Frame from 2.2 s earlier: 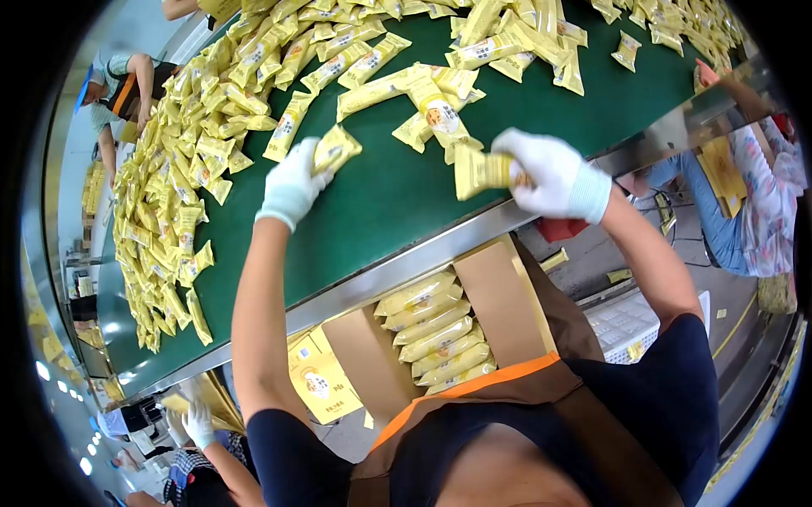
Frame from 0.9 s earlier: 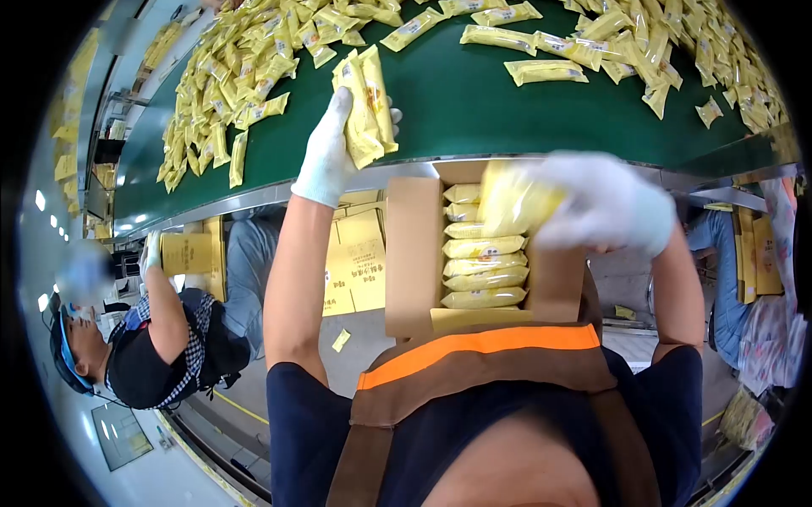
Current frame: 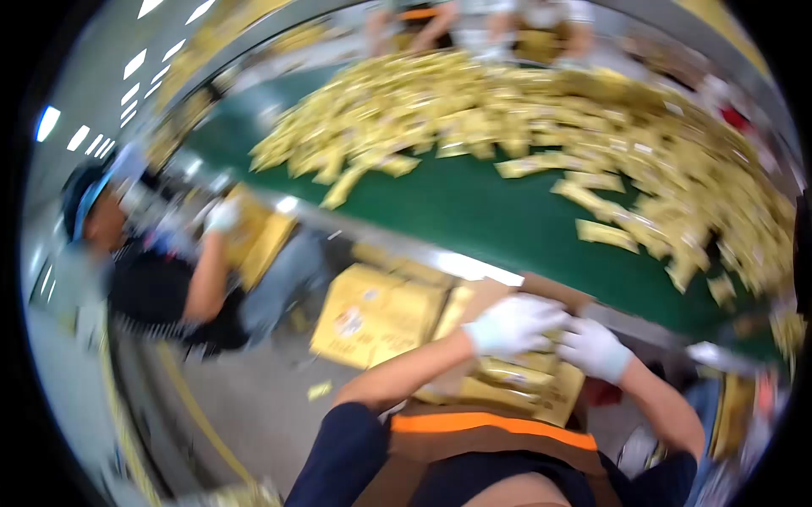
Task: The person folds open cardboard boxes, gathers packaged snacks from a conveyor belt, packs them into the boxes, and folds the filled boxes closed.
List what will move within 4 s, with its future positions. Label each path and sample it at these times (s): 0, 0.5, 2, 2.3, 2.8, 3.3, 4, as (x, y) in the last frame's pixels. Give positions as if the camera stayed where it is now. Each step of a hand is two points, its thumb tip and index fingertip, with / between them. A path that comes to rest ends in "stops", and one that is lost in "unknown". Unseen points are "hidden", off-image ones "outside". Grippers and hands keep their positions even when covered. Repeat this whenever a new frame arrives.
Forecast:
yellow cardboard box: (523, 355) (591, 8) hidden hidden hidden hidden hidden
yellow cardboard box: hidden (502, 356) (515, 367) (518, 367) (546, 372) (548, 373) (529, 352)
left hand: (544, 340)/(561, 314) (456, 310)/(454, 291) (443, 315)/(450, 289) (451, 312)/(459, 286) (499, 402)/(535, 377) (546, 370)/(561, 321) (470, 344)/(478, 326)
right hand: (570, 361)/(567, 357) (721, 61)/(722, 31) (601, 369)/(624, 340) (604, 369)/(609, 362) (554, 378)/(560, 361) (604, 371)/(599, 364) (528, 436)/(524, 423)

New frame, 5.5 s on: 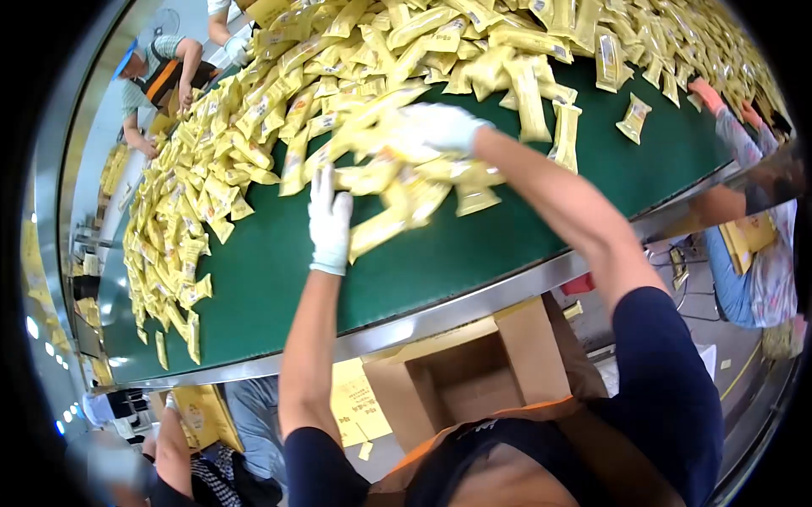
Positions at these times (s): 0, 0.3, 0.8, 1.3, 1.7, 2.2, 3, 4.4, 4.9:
heap of yellow snack packets: (400, 177) (382, 210) (385, 205) (395, 216) hidden hidden hidden hidden hidden
bunch of yellow snack packets: hidden hidden hidden hidden (363, 251) (348, 262) (324, 233) (306, 302) (314, 306)
bunch of yellow snack packets: hidden hidden hidden hidden (475, 273) (521, 207) (409, 162) (553, 202) (554, 206)
left hand: (336, 196)/(312, 170) (312, 265)/(287, 238) (393, 285)/(317, 236) (411, 282)/(340, 237) (376, 280)/(383, 242) (344, 291)/(314, 247) (344, 248)/(294, 234) (319, 322)/(285, 305) (346, 330)/(309, 296)
right hand: (393, 128)/(401, 109) (396, 143)/(397, 118) (435, 55)/(446, 25) (440, 182)/(423, 145) (491, 262)/(488, 251) (530, 214)/(536, 188) (404, 185)/(414, 140) (556, 231)/(556, 170) (557, 232)/(558, 172)

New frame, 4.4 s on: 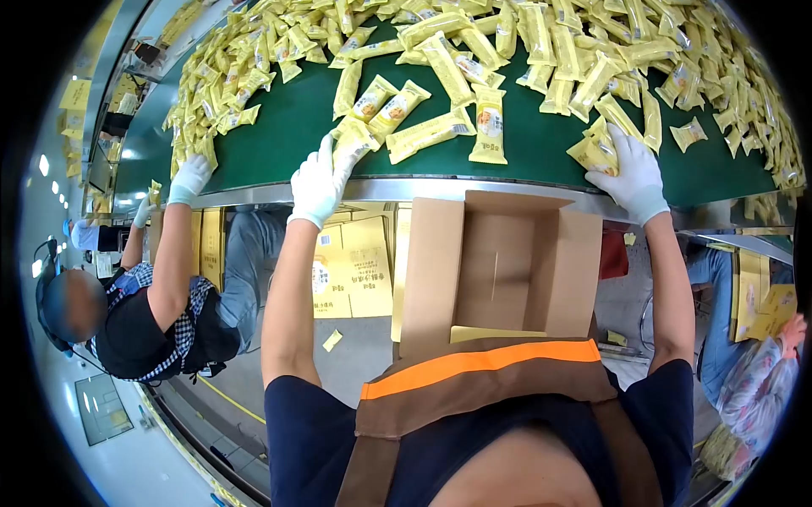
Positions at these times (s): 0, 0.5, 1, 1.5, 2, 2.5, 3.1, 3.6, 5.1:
bunch of yellow snack packets: (350, 142) (361, 137) (455, 144) (401, 110) (425, 127) (359, 142) (543, 252) (536, 254) (529, 235)
bunch of yellow snack packets: (599, 150) (599, 151) (578, 152) (625, 125) (601, 164) (534, 284) (504, 302) (503, 319) (522, 291)
left hand: (354, 162)/(329, 139) (381, 166)/(360, 131) (461, 180)/(442, 114) (422, 135)/(394, 81) (436, 163)/(413, 90) (301, 156)/(386, 107) (511, 266)/(562, 232) (518, 267)/(553, 232) (497, 128)/(485, 83)
right hand: (593, 174)/(611, 126) (594, 174)/(612, 127) (581, 185)/(595, 135) (610, 118)/(610, 108) (603, 192)/(608, 124) (538, 306)/(514, 268) (488, 315)/(475, 297) (500, 342)/(479, 299) (601, 133)/(622, 104)

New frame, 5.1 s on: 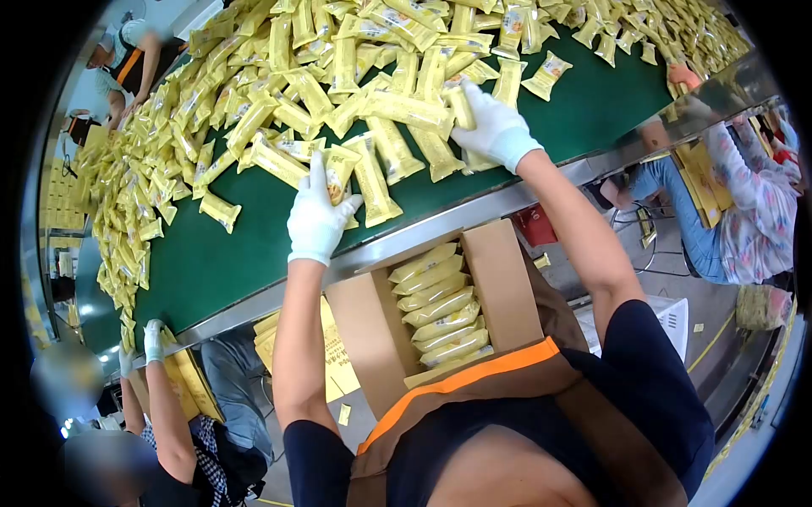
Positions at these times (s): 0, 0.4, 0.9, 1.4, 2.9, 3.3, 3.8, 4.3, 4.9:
bunch of yellow snack packets: (337, 175) (314, 190) (321, 200) (388, 213) (283, 190) (219, 216) (262, 174) (263, 210) (279, 225)
bunch of yellow snack packets: (459, 108) (385, 100) (492, 141) (394, 144) (531, 82) (474, 72) (502, 79) (514, 126) (514, 113)
left hand: (344, 197)/(314, 157) (321, 210)/(298, 175) (332, 231)/(301, 185) (371, 248)/(378, 190) (300, 198)/(258, 162) (213, 202)/(216, 196) (281, 184)/(233, 177) (282, 230)/(227, 199) (294, 250)/(254, 208)
right hand: (457, 135)/(470, 87) (382, 117)/(389, 88) (499, 165)/(496, 121) (375, 136)/(407, 115) (548, 50)/(526, 48) (450, 56)/(457, 59) (502, 59)/(488, 60) (525, 145)/(504, 93) (510, 139)/(494, 94)

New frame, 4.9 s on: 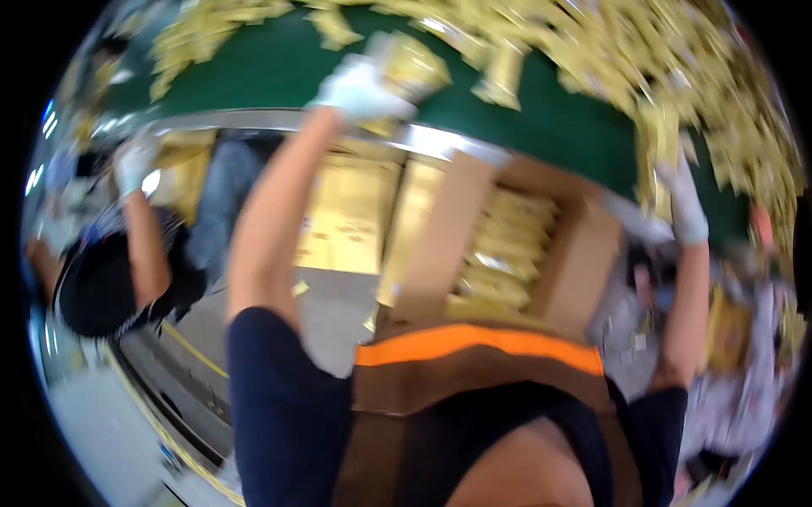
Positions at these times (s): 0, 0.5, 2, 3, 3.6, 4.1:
bunch of yellow snack packets: (403, 76) (547, 254) (546, 231) stops
bunch of yellow snack packets: (657, 158) (476, 305) (525, 286) stops
bunch of yellow snack packets: hidden hidden (474, 70) (518, 104) (447, 70) (426, 104)
bunch of yellow snack packets: hidden hidden hidden (648, 151) (540, 117) (611, 216)
left hand: (409, 107)/(389, 45) (511, 277)/(574, 222) (460, 91)/(474, 47) (499, 121)/(517, 80) (430, 60)/(450, 51) (391, 89)/(441, 75)
right hand: (655, 175)/(658, 134) (494, 320)/(478, 281) (623, 113)/(626, 92) (638, 164)/(655, 149) (538, 141)/(550, 101) (615, 256)/(611, 183)

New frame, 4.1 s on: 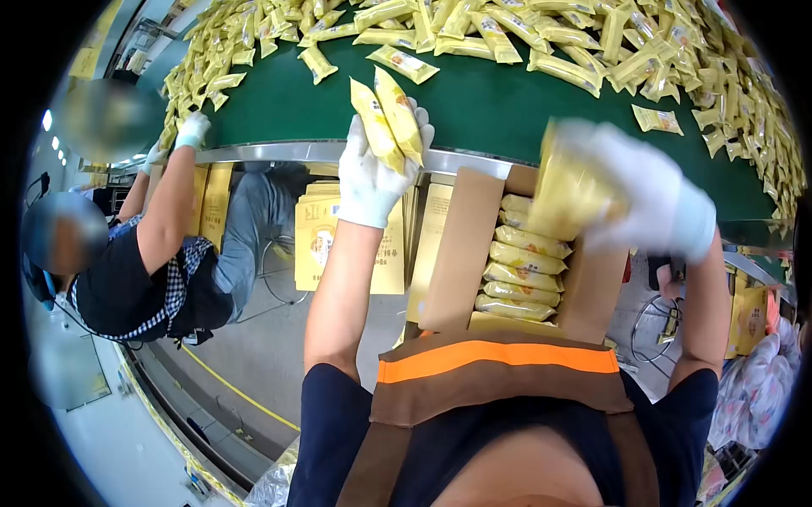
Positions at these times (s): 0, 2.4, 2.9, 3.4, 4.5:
yellow cardboard box: hidden hidden (520, 249) (519, 279) (552, 302)

